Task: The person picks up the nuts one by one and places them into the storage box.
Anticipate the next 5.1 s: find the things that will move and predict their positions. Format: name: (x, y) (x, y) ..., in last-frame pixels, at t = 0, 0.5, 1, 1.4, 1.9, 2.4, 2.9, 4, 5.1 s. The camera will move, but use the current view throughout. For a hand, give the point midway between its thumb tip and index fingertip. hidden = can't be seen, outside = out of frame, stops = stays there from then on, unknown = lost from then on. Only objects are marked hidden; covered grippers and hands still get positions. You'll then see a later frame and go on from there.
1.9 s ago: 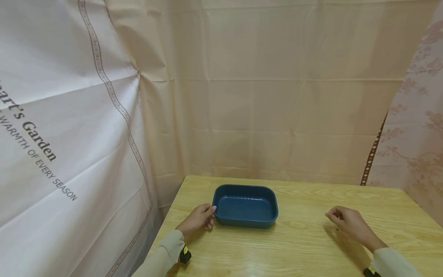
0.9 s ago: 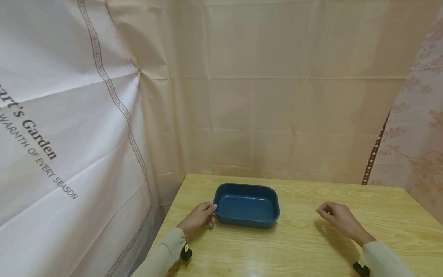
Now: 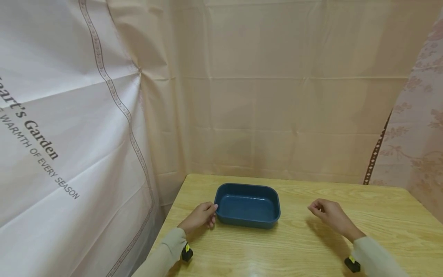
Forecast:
small metal nut: (308, 208) (303, 207) (298, 206) (295, 205) (290, 205) (287, 205) (282, 205) (274, 205) (267, 206)
right hand: (309, 208) (304, 208) (299, 207) (296, 206) (292, 206) (288, 205) (284, 205) (276, 206) (269, 207)

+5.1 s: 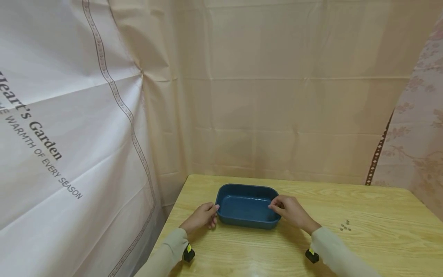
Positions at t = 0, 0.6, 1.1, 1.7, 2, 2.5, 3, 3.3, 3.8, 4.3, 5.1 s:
right hand: (270, 207) (268, 208) (264, 210) (264, 212) (264, 213) (267, 211) (277, 209) (285, 209) (298, 210) (312, 214) (336, 220)

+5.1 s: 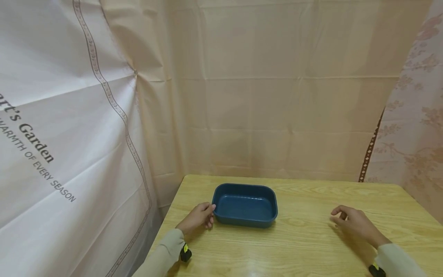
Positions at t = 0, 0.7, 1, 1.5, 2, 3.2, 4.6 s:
right hand: (331, 217) (337, 224) (338, 225) (343, 228) (342, 229) (341, 229) (335, 225)

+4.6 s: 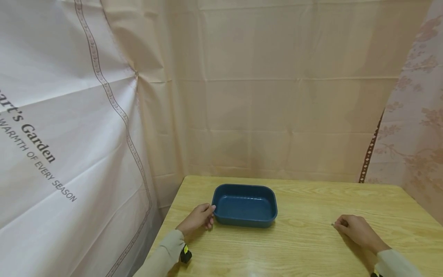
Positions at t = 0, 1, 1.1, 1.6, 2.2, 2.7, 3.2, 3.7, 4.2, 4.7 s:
small metal nut: (334, 225) (331, 218) (329, 217) (323, 214) (316, 211) (310, 209) (306, 207) (302, 207) (298, 206) (293, 205)
right hand: (335, 226) (332, 218) (330, 218) (324, 214) (316, 212) (310, 209) (306, 207) (302, 206) (299, 206) (294, 206)

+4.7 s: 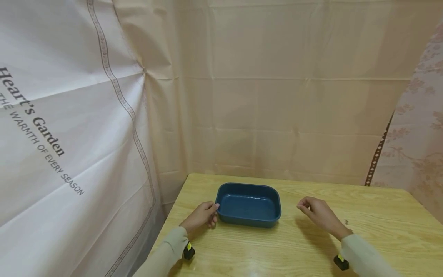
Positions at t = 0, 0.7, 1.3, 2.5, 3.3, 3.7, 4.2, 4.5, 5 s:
small metal nut: (298, 206) (290, 204) (285, 204) (271, 203) (261, 206) (257, 208) (253, 210) (252, 211) hidden
right hand: (298, 207) (291, 205) (286, 204) (272, 205) (262, 207) (258, 209) (254, 211) (252, 213) (251, 214)

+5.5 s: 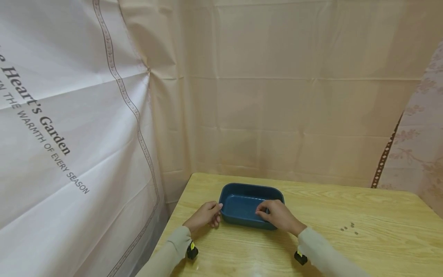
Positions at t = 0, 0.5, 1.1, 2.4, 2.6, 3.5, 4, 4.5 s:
right hand: (257, 214) (264, 210) (275, 208) (314, 214) (322, 216) (343, 225) (349, 229) (348, 228)

